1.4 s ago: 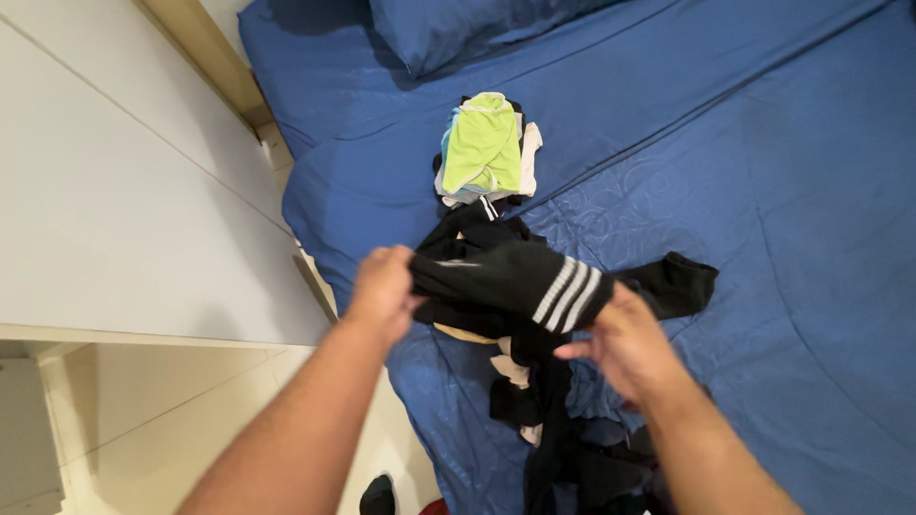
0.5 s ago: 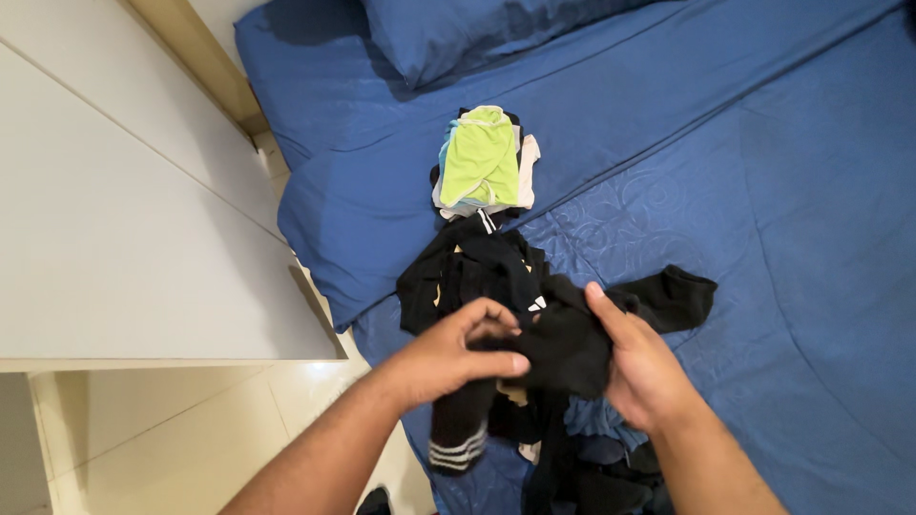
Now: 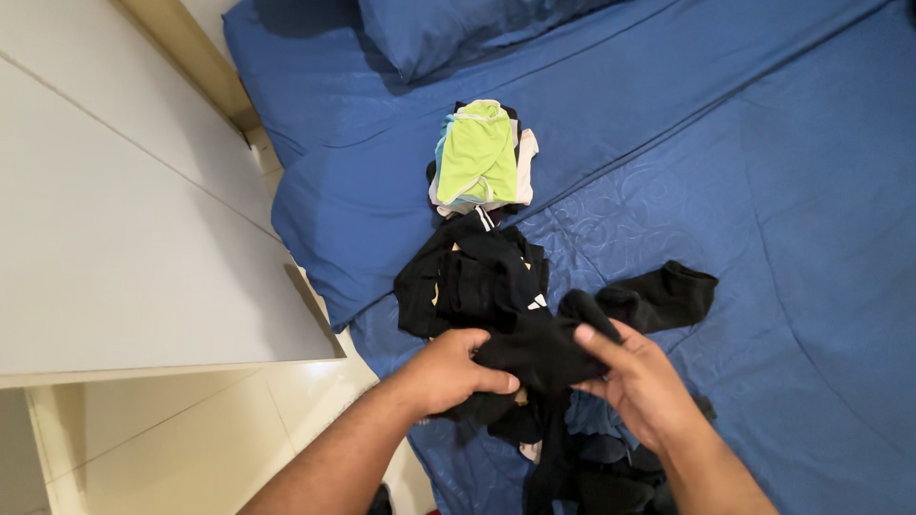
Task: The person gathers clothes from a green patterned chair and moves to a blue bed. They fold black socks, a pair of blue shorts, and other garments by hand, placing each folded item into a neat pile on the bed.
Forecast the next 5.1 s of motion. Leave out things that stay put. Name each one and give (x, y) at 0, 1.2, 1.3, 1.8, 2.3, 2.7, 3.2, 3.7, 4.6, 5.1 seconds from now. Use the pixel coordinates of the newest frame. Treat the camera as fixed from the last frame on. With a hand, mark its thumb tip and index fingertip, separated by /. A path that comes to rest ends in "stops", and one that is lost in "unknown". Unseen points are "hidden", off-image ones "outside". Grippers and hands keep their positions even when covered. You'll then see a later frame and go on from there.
short black sock with white stripes: (541, 358) (597, 258) (615, 257) (621, 287) stops
long black sock with white logo: (524, 290) (524, 290) (524, 290) (544, 334) (547, 313) (542, 299) (574, 388) outside hidden hidden
long black sock with white logo: hidden hidden hidden outside (724, 481) (820, 332) (804, 345) outside hidden hidden
left hand: (512, 386)/(509, 363) (524, 221)/(524, 197) (534, 239)/(519, 220) (542, 308)/(531, 305) (537, 307)/(537, 251) (516, 237)/(497, 207) (558, 299)/(565, 290) (560, 317)/(556, 253) unknown
right hand: (592, 331)/(576, 322) (638, 282)/(632, 280) (646, 276)/(672, 256) (642, 445)/(641, 458) (812, 501)/(805, 504) outside/(891, 283) (816, 277)/(820, 265) outside unknown

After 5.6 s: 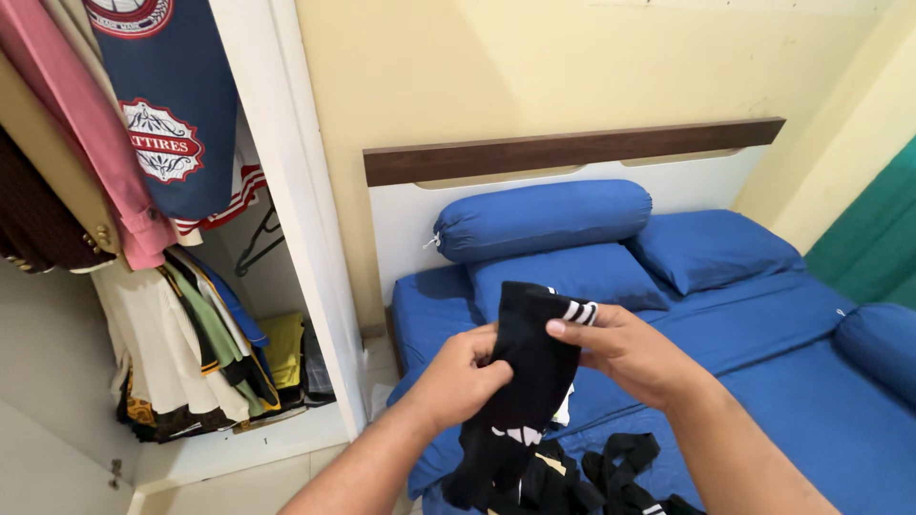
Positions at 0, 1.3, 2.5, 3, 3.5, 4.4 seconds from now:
long black sock with white logo: (501, 408) (547, 263) (542, 270) (550, 283) (565, 296) (567, 282)
long black sock with white logo: (530, 379) (570, 286) (581, 277) (584, 289) (590, 296) (607, 265)
left hand: (511, 372)/(530, 359) (512, 349)/(493, 325) (542, 364)/(518, 320) (580, 373)/(575, 336) (569, 326)/(581, 308) (547, 397)/(527, 382)
right hand: (557, 322)/(539, 326) (657, 139)/(612, 140) (640, 128)/(589, 135) (616, 155)/(583, 155) (614, 185)/(585, 184) (665, 133)/(626, 130)

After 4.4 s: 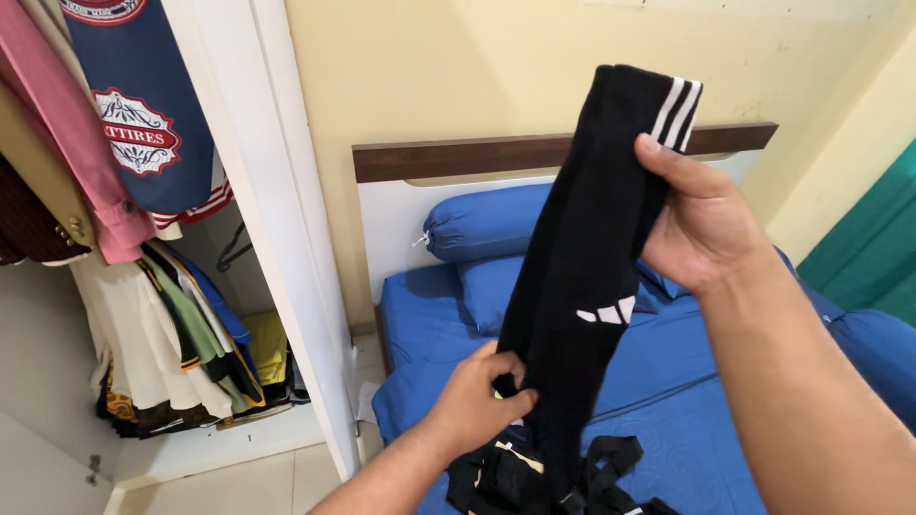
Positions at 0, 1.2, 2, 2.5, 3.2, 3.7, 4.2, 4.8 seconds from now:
long black sock with white logo: (551, 286) (571, 288) (516, 342) (505, 330) (487, 354) (500, 340) (489, 350) (493, 337)
long black sock with white logo: (587, 272) (585, 281) (518, 342) (512, 330) (502, 354) (505, 340) (493, 350) (496, 337)
left hand: (531, 397)/(511, 383) (594, 395)/(585, 369) (482, 282)/(491, 254) (461, 264)/(483, 274) (470, 255)/(492, 249) (421, 252)/(463, 264) (469, 281)/(481, 290) (471, 281)/(479, 274)
right hand: (646, 145)/(609, 140) (600, 201)/(587, 181) (607, 458)/(568, 443) (590, 434)/(564, 425) (496, 381)/(476, 372) (504, 362)/(492, 344) (501, 394)/(491, 346) (522, 384)/(502, 383)

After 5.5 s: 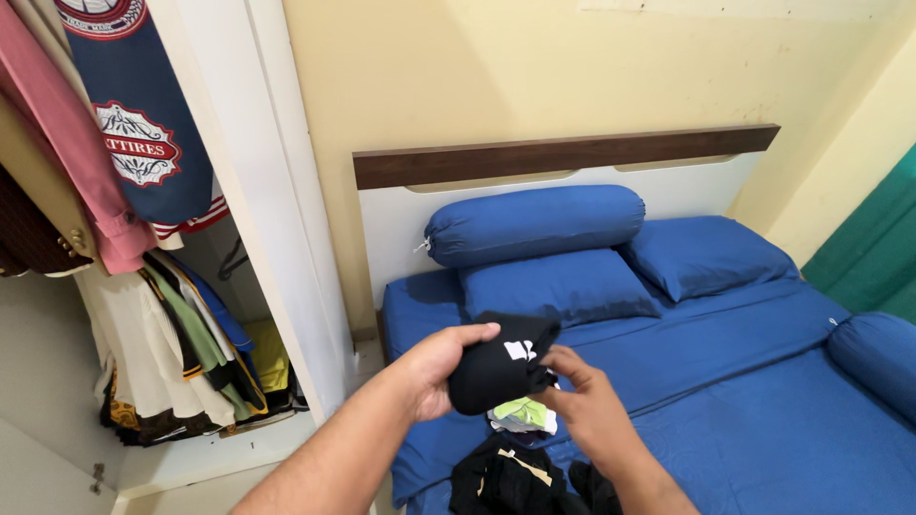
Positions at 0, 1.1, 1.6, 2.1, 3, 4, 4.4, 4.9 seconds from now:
long black sock with white logo: (501, 363) (512, 375) (512, 358) (495, 385) (511, 379) (500, 425) (498, 423) (488, 435)
long black sock with white logo: (504, 363) (512, 375) (512, 358) (495, 385) (511, 379) (500, 425) (498, 423) (488, 435)
left hand: (492, 326)/(514, 348) (492, 349)/(499, 348) (478, 339)/(493, 345) (497, 360)/(491, 371) (487, 394)/(483, 361) (467, 445)/(499, 408) (456, 426)/(478, 364) (446, 428)/(479, 390)
right hand: (528, 393)/(522, 374) (547, 355)/(519, 363) (540, 376)/(529, 372) (493, 430)/(514, 391) (550, 374)/(526, 377) (538, 423)/(515, 411) (540, 441)/(540, 430) (522, 457)/(533, 430)

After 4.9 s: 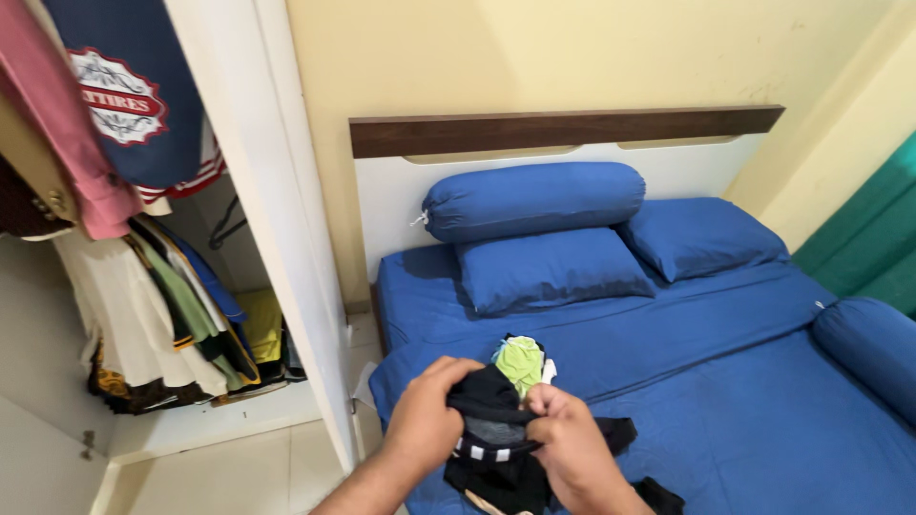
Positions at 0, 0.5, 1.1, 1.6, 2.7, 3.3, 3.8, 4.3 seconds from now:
long black sock with white logo: (491, 415) (507, 409) (484, 402) (497, 362) (587, 427) (513, 353) (531, 419) outside
long black sock with white logo: (491, 415) (507, 409) (484, 402) (497, 362) (587, 427) (513, 353) (531, 419) outside
left hand: (449, 408)/(483, 371) (477, 406)/(507, 394) (463, 398)/(483, 378) (464, 373)/(477, 351) (520, 430)/(533, 379) (497, 359)/(489, 321) (500, 435)/(502, 374) outside/(463, 495)
right hand: (524, 436)/(535, 410) (543, 400)/(547, 375) (503, 408)/(494, 438) (538, 363)/(515, 365) (544, 385)/(516, 394) (551, 338)/(538, 324) (551, 408)/(559, 402) outside

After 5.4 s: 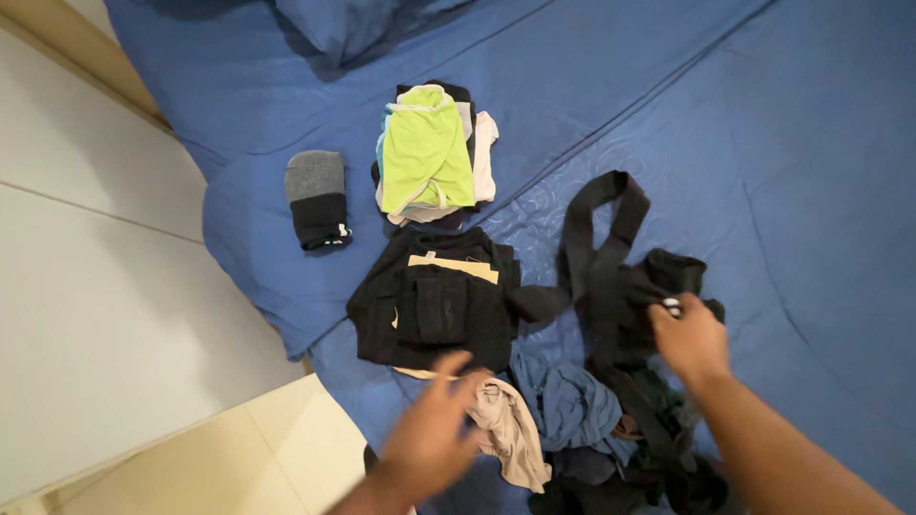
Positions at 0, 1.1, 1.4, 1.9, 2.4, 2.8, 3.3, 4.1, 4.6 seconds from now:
short black sock with white stripes: (647, 300) (651, 329) (651, 329) (651, 329) (651, 329) (651, 329) hidden hidden hidden
blue shorts: (567, 403) (653, 428) (811, 493) (636, 434) outside hidden hidden hidden hidden
left hand: (482, 433)/(487, 373) (580, 459)/(553, 393) (579, 445)/(575, 423) (572, 381)/(576, 342) unknown
right hand: (653, 309)/(670, 306) (743, 374)/(720, 407) outside (770, 405)/(769, 380) outside unknown

